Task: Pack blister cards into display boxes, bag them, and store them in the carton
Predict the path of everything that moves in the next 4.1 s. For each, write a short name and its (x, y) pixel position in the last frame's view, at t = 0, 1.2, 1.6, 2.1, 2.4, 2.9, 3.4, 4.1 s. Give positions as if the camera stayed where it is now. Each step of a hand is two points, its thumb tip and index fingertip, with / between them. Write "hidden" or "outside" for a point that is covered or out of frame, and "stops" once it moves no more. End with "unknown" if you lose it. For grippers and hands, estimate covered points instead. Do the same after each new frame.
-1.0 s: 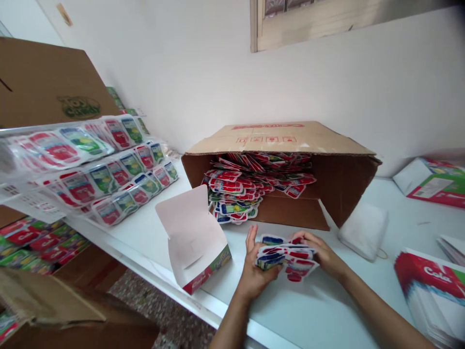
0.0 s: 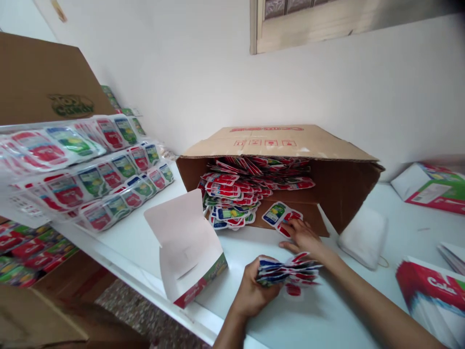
red and green blister card: hidden (280, 191) (285, 254) hidden hidden hidden hidden hidden
red and green blister card: (302, 183) (302, 183) (302, 183) (299, 184) (297, 186) (286, 248) hidden hidden
red and green blister card: hidden hidden hidden hidden hidden hidden (279, 186) (293, 246)
left hand: (283, 284)/(280, 270) (282, 287)/(279, 267) (285, 288)/(279, 264) (286, 290)/(280, 262) (284, 289)/(279, 268) (287, 291)/(276, 260) (287, 295)/(279, 262) (288, 294)/(280, 260)
right hand: (283, 243)/(280, 226) (284, 198)/(282, 201) (301, 256)/(306, 259) (292, 197)/(289, 198) (293, 195)/(292, 196) (307, 245)/(307, 251) (276, 197)/(274, 195) (307, 244)/(297, 243)

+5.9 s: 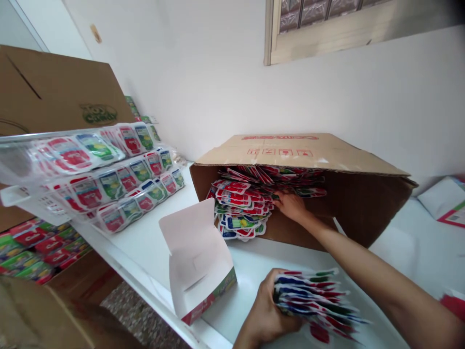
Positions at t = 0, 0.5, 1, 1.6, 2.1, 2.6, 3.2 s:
red and green blister card: (276, 197) (298, 228) (296, 266) hidden hidden hidden hidden
red and green blister card: hidden hidden hidden (279, 193) (311, 236) (298, 265) hidden
right hand: (275, 202)/(273, 201) (304, 217)/(303, 220) (302, 268)/(303, 276) (274, 196)/(276, 195) (323, 229)/(322, 233) (301, 263)/(300, 270) (307, 193)/(310, 189)

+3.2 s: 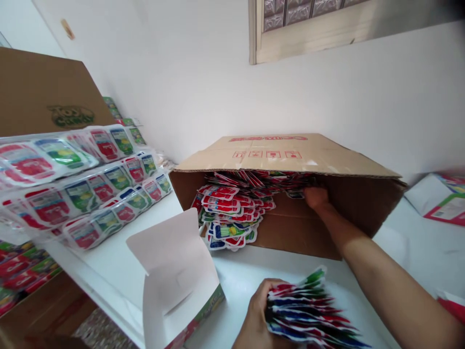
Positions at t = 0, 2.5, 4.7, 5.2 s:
stack of red and green blister cards: (309, 312) (314, 327) (180, 275) (178, 286)
Cola and Sprite display box: (179, 289) (179, 289) (179, 289) (171, 323)
right hand: (299, 195)/(301, 191) (295, 277)/(299, 283) (178, 279)/(189, 255) (170, 295)/(184, 255)

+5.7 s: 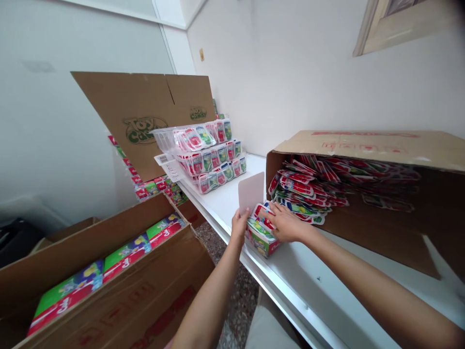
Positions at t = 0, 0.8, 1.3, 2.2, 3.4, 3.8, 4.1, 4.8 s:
stack of red and green blister cards: (263, 218) (314, 249) (322, 265) (334, 270) (339, 281) (341, 283) (340, 281) (348, 290)
Cola and Sprite display box: (260, 233) (308, 271) (327, 286) (336, 291) (342, 296) (344, 296) stops
left hand: (249, 207)/(247, 207) (284, 230)/(293, 229) unknown
right hand: (270, 230)/(260, 211) (315, 282)/(292, 255) (315, 275)/(310, 237) (328, 296)/(303, 265) (320, 286)/(306, 274) (327, 270)/(314, 265) (326, 269)/(313, 265) (384, 285)/(378, 284)

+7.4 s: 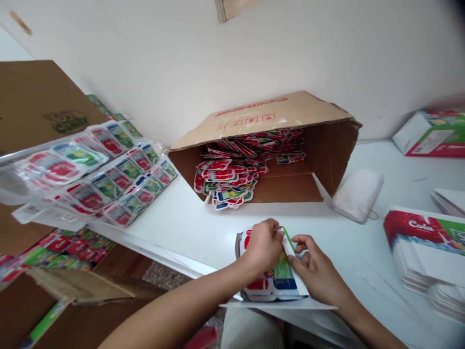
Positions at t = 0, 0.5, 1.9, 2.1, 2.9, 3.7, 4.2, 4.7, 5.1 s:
left hand: (285, 230)/(283, 226) (247, 246)/(238, 237) (237, 315)/(248, 251) (253, 287)/(252, 251) (253, 244)/(247, 236) (254, 234)/(257, 234) (255, 234)/(256, 234) (260, 232)/(260, 233) (261, 232)/(263, 236)
right hand: (290, 254)/(291, 243) (288, 258)/(284, 251) (326, 340)/(273, 265) (289, 284)/(275, 257) (259, 243)/(254, 228) (265, 237)/(261, 233) (276, 234)/(273, 235) (284, 230)/(284, 229) (280, 228)/(283, 224)

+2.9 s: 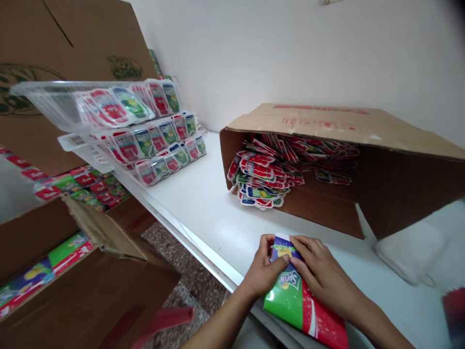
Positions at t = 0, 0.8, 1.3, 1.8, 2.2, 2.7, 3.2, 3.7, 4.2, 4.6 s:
Cola and Sprite display box: (304, 294) (305, 294) (307, 294) (310, 296) (310, 295) (311, 297) (336, 302) (348, 297) (353, 295) (377, 294)
left hand: (289, 257)/(279, 243) (292, 246)/(290, 246) (295, 247)/(289, 246) (301, 247)/(294, 246) (301, 247)/(296, 251) (291, 246)/(292, 246) (313, 250)/(312, 242) (320, 248)/(320, 237) (315, 264)/(322, 253) (352, 308)/(385, 296)
right hand: (294, 258)/(288, 239) (303, 254)/(295, 246) (317, 256)/(309, 254) (327, 255)/(321, 252) (323, 251)/(321, 246) (328, 254)/(314, 259) (392, 298)/(372, 273) (373, 308)/(376, 280) (386, 312)/(371, 291) (411, 320)/(404, 286)

